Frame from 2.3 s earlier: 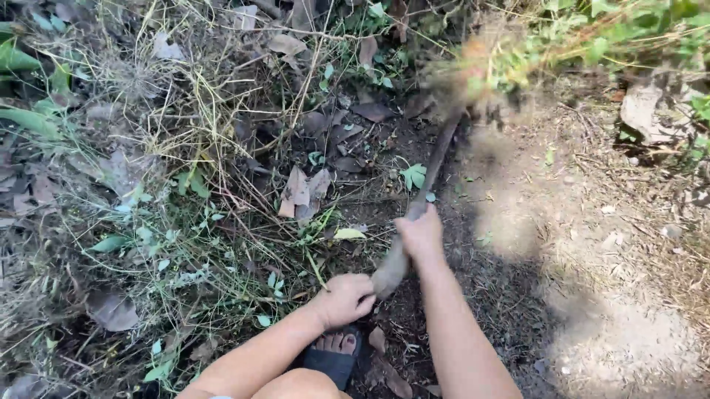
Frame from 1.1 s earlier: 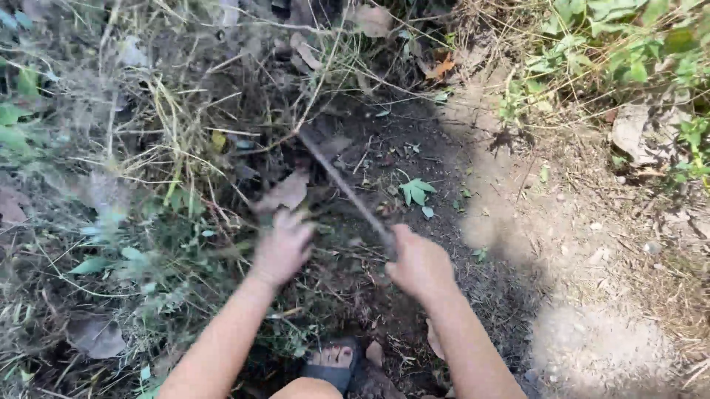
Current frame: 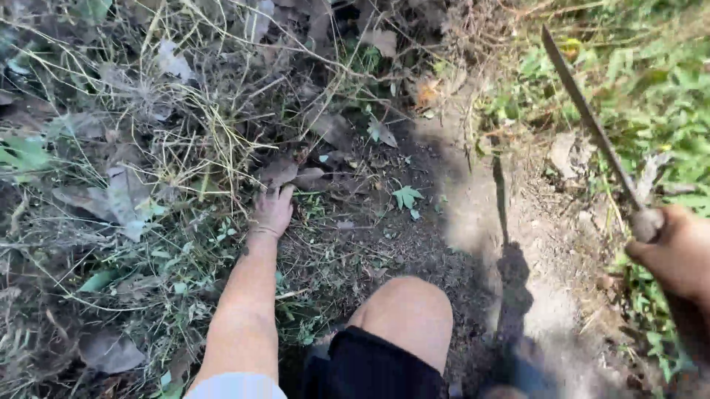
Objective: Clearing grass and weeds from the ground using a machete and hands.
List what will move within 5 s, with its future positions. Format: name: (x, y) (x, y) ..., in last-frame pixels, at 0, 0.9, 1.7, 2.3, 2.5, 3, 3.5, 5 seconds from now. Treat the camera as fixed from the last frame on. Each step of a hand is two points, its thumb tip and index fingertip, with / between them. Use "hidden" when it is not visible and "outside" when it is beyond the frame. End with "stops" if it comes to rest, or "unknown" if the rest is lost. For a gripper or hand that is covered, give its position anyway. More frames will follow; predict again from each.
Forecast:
machete with wooden handle: (608, 150) (578, 89) (513, 159) (541, 196) (507, 223) (541, 190) (540, 189) (520, 145)
leafy green weed sprig: (490, 114) (490, 114) (467, 148) (453, 155) (450, 164) (446, 162) (453, 165) (440, 182)
left hand: (292, 203)/(293, 190) (507, 122)/(477, 111) (445, 170)/(449, 176) (424, 178)/(428, 182) (421, 188)/(425, 190) (417, 188)/(422, 190) (430, 188)/(429, 193) (416, 207)/(418, 214)
right hand: (629, 248)/(643, 231) (537, 203)/(544, 198) (525, 229)/(530, 214) (523, 275)/(530, 266) (517, 297)/(523, 285) (525, 280)/(533, 267) (525, 280)/(534, 270) (521, 242)/(525, 228)

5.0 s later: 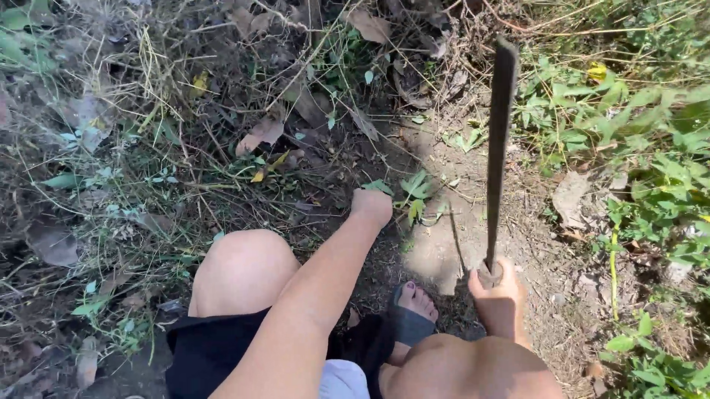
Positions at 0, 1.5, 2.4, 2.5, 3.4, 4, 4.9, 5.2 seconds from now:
machete with wooden handle: (497, 166) (499, 180) (514, 250) (517, 247) (680, 308) (619, 256) (579, 285) (574, 285)
leafy green weed sprig: (413, 191) (354, 147) (423, 165) stops
bunch of thin dry twigs: hidden hidden (491, 180) (476, 185) (462, 231) (463, 228) (566, 213) (580, 211)
left hand: (378, 209)/(380, 218) (361, 171)/(323, 146) (489, 220)/(495, 189) (475, 211)/(483, 207) (464, 227)/(451, 229) (464, 229)/(459, 218) (528, 210)/(564, 208) (551, 209)/(566, 209)
right hand: (472, 274)/(484, 261) (468, 252)/(490, 241) (487, 326)/(493, 312) (489, 324)/(490, 312) (551, 313)/(562, 318) (520, 319)/(529, 316) (508, 340)/(517, 342) (496, 344)/(503, 351)

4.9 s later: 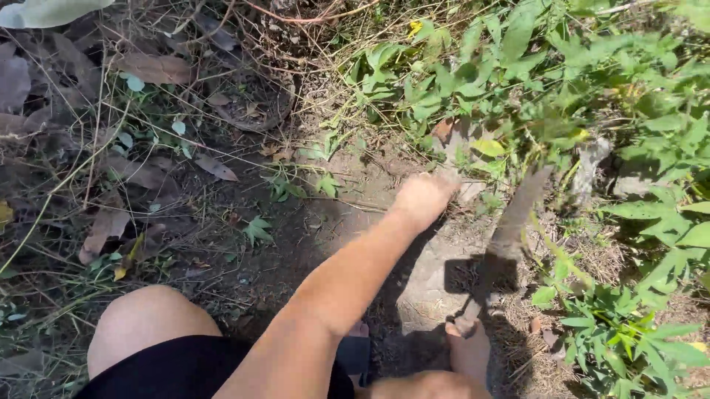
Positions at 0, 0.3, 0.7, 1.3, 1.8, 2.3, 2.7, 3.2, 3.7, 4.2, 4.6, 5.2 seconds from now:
machete with wooden handle: (503, 246) (507, 242) (471, 226) (378, 217) (347, 195) (372, 164) (455, 71) (442, 93) (442, 54) (373, 153) (444, 89) (489, 172)
bunch of thin dry twigs: (453, 186) (463, 180) outside (258, 187) (211, 223) (222, 237) (233, 231) (262, 235) hidden hidden hidden hidden
bunch of dry grass and leafy weeds: hidden hidden hidden hidden hidden (291, 141) (291, 141) (291, 141) (321, 116) (324, 117) (329, 180) (327, 188)
left hand: (415, 197)/(451, 181) (434, 189)/(452, 181) (451, 29)/(457, 36) (254, 187)/(261, 186) (219, 225)/(223, 219) (227, 239)/(230, 231) (239, 234)/(243, 226) (261, 240)/(264, 232) (312, 109)/(323, 89) (305, 115)/(300, 103) (291, 192)/(295, 195) (275, 211)/(279, 225)
right hand: (450, 329)/(464, 325) (447, 332)/(463, 333) (423, 332)/(433, 319) (389, 294)/(387, 284) (363, 276)/(370, 251) (383, 224)/(386, 219) (381, 184)/(401, 172) (381, 203)/(405, 192) (383, 203)/(402, 182) (370, 231)/(401, 215) (389, 239)/(414, 226) (392, 286)/(411, 269)

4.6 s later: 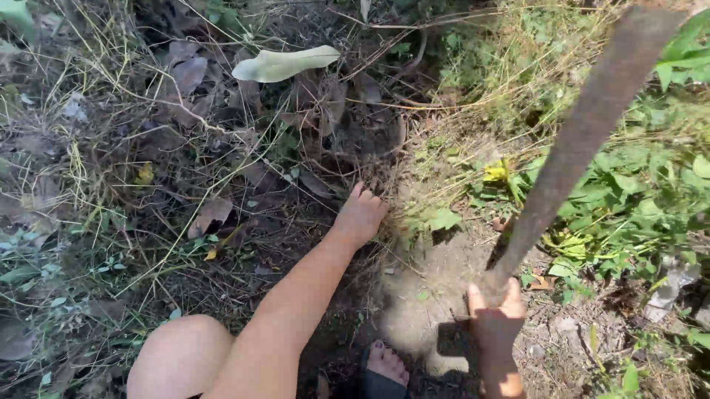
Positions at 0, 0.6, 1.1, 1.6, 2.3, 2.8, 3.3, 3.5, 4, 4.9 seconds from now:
machete with wooden handle: (566, 161) (603, 248) (561, 168) (446, 206) (516, 203) (461, 250) (437, 268) (461, 239) (463, 243) (434, 250)
bunch of dry grass and leafy weeds: (413, 211) (408, 217) (365, 220) (284, 203) (263, 244) (263, 244) (263, 244) (263, 244) (217, 231) (223, 261)
tangle of dry vines and weeds: (238, 139) (238, 139) (238, 139) (226, 147) (230, 152) (230, 152) (230, 152) (230, 152) (204, 147) (216, 156)
left hand: (378, 212)/(379, 216) (362, 225)/(359, 238) (314, 232)/(312, 246) (288, 244)/(279, 209) (372, 226)/(370, 229) (356, 234)/(364, 233) (353, 238)/(363, 235) (350, 236)/(360, 235) (244, 218)/(246, 215) (397, 215)/(383, 182)
right hand: (472, 283)/(496, 277) (466, 329)/(487, 318) (475, 298)/(487, 296) (451, 315)/(468, 298) (455, 316)/(471, 307) (450, 347)/(459, 346) (439, 347)/(452, 347) (442, 344)/(449, 350) (449, 335)/(456, 335) (428, 337)/(433, 336)

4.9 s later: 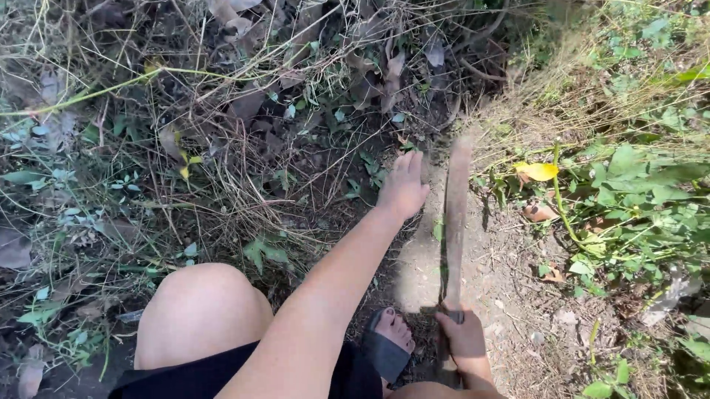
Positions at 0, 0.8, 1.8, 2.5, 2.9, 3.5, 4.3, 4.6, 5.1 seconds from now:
machete with wooden handle: (455, 231) (462, 227) (433, 175) (419, 157) (417, 121) (376, 171) (431, 140) (413, 144) (431, 136)
tangle of dry vines and weeds: (250, 89) (250, 89) (250, 89) (225, 79) (228, 83) (234, 85) (236, 92) (241, 84) (241, 84)
left hand: (428, 188)/(419, 153) (391, 156)/(375, 140) (303, 193)/(310, 186) (322, 153)/(314, 135) (337, 129)/(331, 120) (311, 144)/(324, 141) (332, 152)/(339, 120) (328, 171)/(335, 180) (327, 190)/(335, 196)
right hand: (435, 313)/(437, 313) (449, 330)/(460, 332) (416, 269)/(431, 255) (405, 247)/(418, 233) (419, 231)/(429, 227) (399, 240)/(405, 242) (411, 245)/(432, 237) (405, 241)/(419, 235) (411, 245)/(422, 238)

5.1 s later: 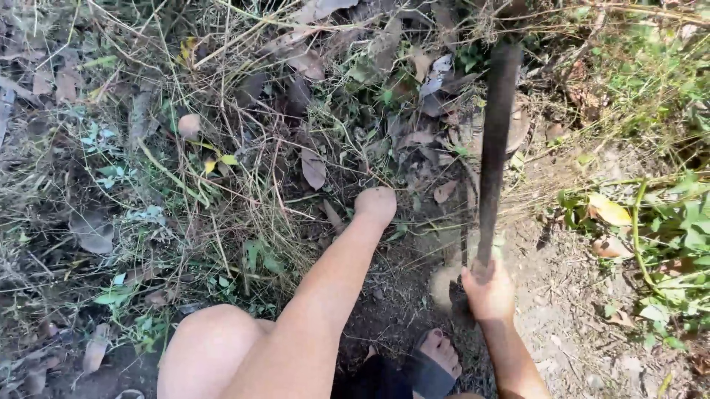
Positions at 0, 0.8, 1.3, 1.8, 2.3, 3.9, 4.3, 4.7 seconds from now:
machete with wooden handle: (493, 166) (464, 208) (486, 220) (414, 233) (412, 212) (409, 232) (471, 222) (492, 225)
tangle of dry vines and weeds: (308, 98) (302, 91) (296, 106) (296, 106) (296, 106) (296, 106) (296, 106) (289, 113)
left hand: (376, 207)/(383, 214) (313, 156)/(318, 133) (405, 220)/(394, 172) (362, 215)/(368, 212) (361, 219)/(365, 222) (343, 233)/(346, 229) (348, 195)/(347, 193) unknown
right hand: (462, 275)/(472, 269) (466, 301)/(471, 289) (472, 319)/(479, 317) (457, 304)/(464, 287) (453, 297)/(460, 280) (447, 308)/(453, 290) (471, 316)/(474, 314) (481, 330)/(483, 335)

